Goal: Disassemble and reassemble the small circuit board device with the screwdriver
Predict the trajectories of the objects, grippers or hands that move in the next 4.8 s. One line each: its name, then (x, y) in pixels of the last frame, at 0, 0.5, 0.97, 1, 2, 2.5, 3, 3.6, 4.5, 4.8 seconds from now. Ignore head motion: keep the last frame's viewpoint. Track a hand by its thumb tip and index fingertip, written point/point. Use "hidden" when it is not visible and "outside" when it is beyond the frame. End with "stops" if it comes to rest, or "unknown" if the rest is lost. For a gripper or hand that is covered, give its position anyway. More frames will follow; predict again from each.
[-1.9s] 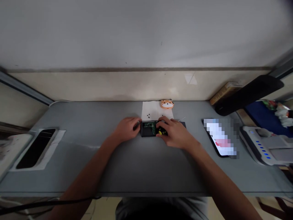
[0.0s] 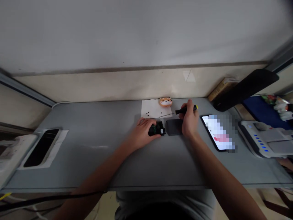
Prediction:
black and yellow screwdriver: (182, 111) (180, 112) (177, 115) (176, 115) (175, 116) (175, 115) (173, 117) (165, 113) (177, 113) (171, 111)
left hand: (159, 135)/(157, 127) (159, 130)/(157, 123) (154, 125)/(154, 126) (154, 125)/(154, 126) (160, 136)/(158, 121) (160, 135)/(159, 122) (159, 134)/(159, 125) (159, 134)/(157, 130) stops
right hand: (190, 98)/(183, 109) (185, 98)/(180, 110) (182, 101)/(175, 114) (182, 101)/(175, 114) (170, 112)/(173, 112) (169, 111)/(173, 112) (164, 115)/(169, 115) (155, 113)/(163, 115) (170, 105)/(175, 111) (180, 98)/(172, 106)

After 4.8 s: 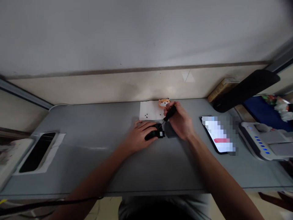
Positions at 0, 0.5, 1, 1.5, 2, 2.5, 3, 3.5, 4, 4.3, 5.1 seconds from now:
black and yellow screwdriver: (170, 114) (168, 114) (170, 113) (169, 114) (171, 115) (169, 113) (175, 107) (168, 112) (165, 114) (165, 116) (162, 116)
left hand: (157, 136)/(157, 131) (157, 136)/(157, 131) (156, 136)/(157, 131) (156, 137)/(157, 131) (156, 136)/(157, 131) (157, 137)/(157, 131) (153, 132)/(157, 128) (148, 124)/(149, 123) (147, 123)/(147, 123) (147, 123)/(147, 124) (144, 124)/(147, 126)
right hand: (178, 100)/(171, 107) (175, 104)/(168, 109) (180, 100)/(168, 108) (180, 100)/(168, 108) (181, 100)/(167, 108) (164, 110)/(164, 113) (175, 102)/(174, 105) (173, 105)/(168, 108) (169, 108)/(166, 110) (168, 111)/(165, 112) (162, 111)/(163, 114)

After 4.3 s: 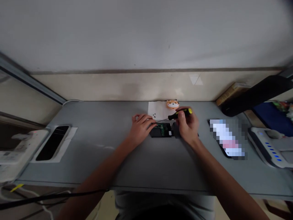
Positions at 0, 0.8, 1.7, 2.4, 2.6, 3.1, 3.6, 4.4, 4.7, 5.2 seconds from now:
black and yellow screwdriver: (175, 116) (172, 116) (172, 117) (171, 117) (170, 117) (165, 112) (166, 111) (170, 113) (169, 113) (172, 113)
right hand: (178, 111)/(174, 112) (172, 111)/(172, 114) (173, 111)/(172, 114) (169, 113)/(169, 114) (167, 114)/(167, 115) (159, 111)/(161, 113) (160, 108)/(165, 111) (171, 106)/(170, 106) (179, 105)/(167, 105) (182, 99)/(168, 101)

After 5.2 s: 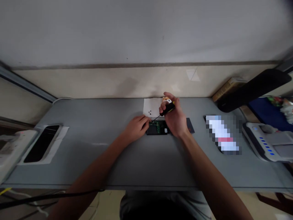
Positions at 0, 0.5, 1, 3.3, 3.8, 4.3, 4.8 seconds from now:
black and yellow screwdriver: (167, 110) (166, 109) (166, 110) (173, 190) (192, 126) (187, 127) (174, 129)
dark gray vented device cover: (188, 125) (188, 125) (188, 125) (188, 125) (179, 125) (173, 127) (162, 127)
left hand: (147, 122)/(151, 123) (147, 122)/(152, 122) (147, 122)/(151, 122) (148, 123)/(150, 123) (150, 135)/(154, 120) (151, 135)/(153, 119) (154, 136)/(155, 117)
right hand: (177, 95)/(163, 97) (177, 95)/(166, 104) (177, 98)/(164, 105) (147, 168)/(159, 178) (186, 131)/(180, 122) (179, 133)/(174, 125) (167, 133)/(163, 126)

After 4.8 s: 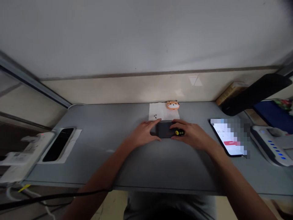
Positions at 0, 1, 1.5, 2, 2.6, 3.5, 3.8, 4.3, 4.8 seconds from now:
black and yellow screwdriver: (179, 132) (174, 119) (179, 117) (186, 122) (183, 124) (184, 118) (177, 121) stops
device base with green circuit board: (160, 130) (167, 131) (167, 130) stops
dark gray vented device cover: (167, 130) (167, 128) (167, 127) (168, 122) stops
left hand: (160, 139)/(161, 121) (157, 125)/(159, 126) (157, 124)/(158, 128) (154, 120)/(157, 123) (154, 127)/(159, 123) (154, 127)/(158, 128) (151, 125)/(155, 127) (149, 123)/(154, 124) (151, 127)/(158, 127)
right hand: (172, 136)/(168, 129) (174, 118)/(170, 118) (184, 113)/(176, 115) (192, 114)/(186, 120) (188, 116)/(181, 122) (191, 113)/(183, 117) (181, 117)/(174, 119) (180, 121)/(173, 120) (179, 122)/(172, 120)

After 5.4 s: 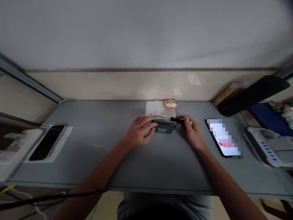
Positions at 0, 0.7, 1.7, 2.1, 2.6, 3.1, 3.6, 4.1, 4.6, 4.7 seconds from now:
black and yellow screwdriver: (176, 120) (180, 118) (196, 123) (194, 123) (194, 123) (178, 119) (179, 118) (181, 117) (193, 118) (193, 118)
dark gray vented device cover: (163, 123) (164, 124) (165, 124) (165, 124) (165, 124) (164, 124) (164, 122) (163, 120) (166, 132) (165, 128)
left hand: (151, 127)/(157, 126) (154, 127)/(158, 127) (160, 127)/(165, 129) (160, 129)/(168, 126) (161, 129)/(168, 128) (158, 131)/(167, 127) (156, 128)/(157, 123) (158, 139)/(161, 122) (155, 129)/(156, 127) (154, 125)/(155, 128)
right hand: (184, 116)/(174, 118) (186, 113)/(178, 117) (203, 113)/(197, 121) (202, 113)/(194, 121) (201, 113)/(197, 120) (183, 115)/(176, 118) (184, 115)/(177, 116) (189, 113)/(179, 116) (204, 109)/(192, 116) (203, 111)/(192, 117)

